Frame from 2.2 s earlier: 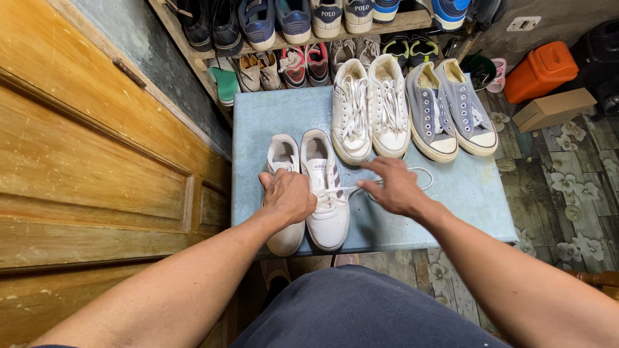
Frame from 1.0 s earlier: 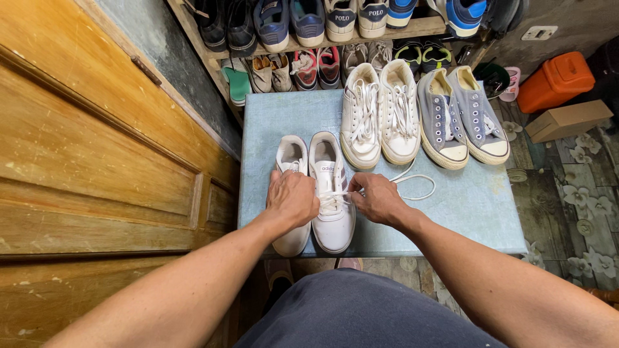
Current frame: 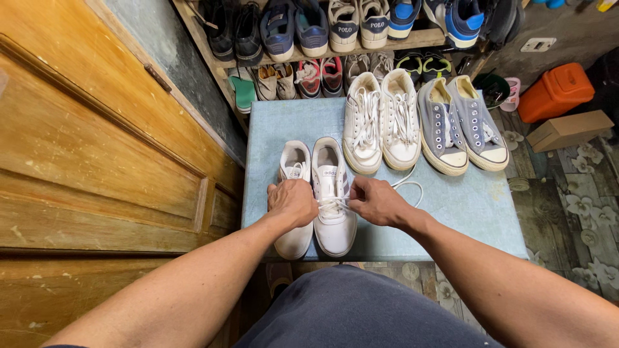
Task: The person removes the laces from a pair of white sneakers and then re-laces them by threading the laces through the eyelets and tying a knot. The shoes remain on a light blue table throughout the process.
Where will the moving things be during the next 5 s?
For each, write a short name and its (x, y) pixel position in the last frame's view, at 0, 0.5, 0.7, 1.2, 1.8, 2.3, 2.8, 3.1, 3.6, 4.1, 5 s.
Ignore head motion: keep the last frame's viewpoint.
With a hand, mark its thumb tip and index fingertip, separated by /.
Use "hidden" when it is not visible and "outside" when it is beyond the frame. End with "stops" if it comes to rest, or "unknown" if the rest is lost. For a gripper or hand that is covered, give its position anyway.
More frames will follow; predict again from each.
left hand: (309, 203)/(303, 204) (293, 213)/(290, 215) (297, 213)/(291, 206) (304, 208)/(302, 206) (300, 202)/(295, 194) (290, 205)/(290, 202) (295, 207)/(297, 205) (298, 206)/(297, 207) (270, 213)/(271, 208) (304, 206)/(304, 204) (310, 206)/(309, 200)
right hand: (349, 203)/(358, 201) (351, 203)/(355, 201) (349, 203)/(350, 198) (368, 204)/(370, 200) (361, 199)/(364, 196) (359, 200)/(363, 199) (355, 203)/(360, 200) (359, 203)/(366, 202) (351, 206)/(356, 204) (361, 204)/(363, 197) (349, 202)/(353, 202)

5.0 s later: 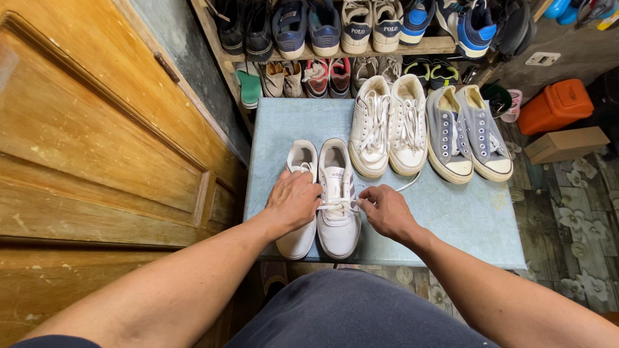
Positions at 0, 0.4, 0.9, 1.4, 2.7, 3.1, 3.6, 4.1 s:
white shoelace: (339, 204) (338, 205) (327, 209) (340, 205) (301, 180) (302, 187) (332, 206) (333, 205)
left hand: (318, 203)/(317, 197) (304, 202)/(303, 201) (270, 190)/(266, 191) (316, 178)/(313, 167) (234, 137)/(235, 145) (251, 188)/(237, 191) (324, 196)/(325, 193) (322, 203)/(316, 203)
right hand: (358, 201)/(361, 202) (353, 200)/(357, 207) (353, 215)/(360, 215) (368, 197)/(372, 199) (352, 205)/(346, 200) (351, 209)/(346, 208) (350, 208)/(350, 205) (350, 203)/(355, 205)

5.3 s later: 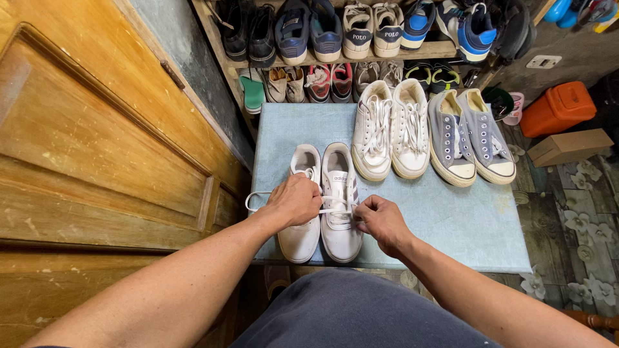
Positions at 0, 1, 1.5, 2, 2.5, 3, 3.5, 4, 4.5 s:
left hand: (316, 199)/(314, 205) (314, 202)/(313, 207) (315, 201)/(310, 207) (316, 197)/(313, 201) (318, 197)/(315, 195) (323, 201)/(318, 194) (315, 207)/(313, 207) (333, 202)/(317, 197) (303, 197)/(295, 201)
right hand: (357, 207)/(357, 211) (370, 201)/(363, 208) (362, 211)/(362, 202) (361, 199)/(356, 200) (359, 200)/(356, 198) (376, 195)/(373, 197) (353, 202)/(360, 207) (376, 197)/(371, 201) (357, 202)/(366, 203)

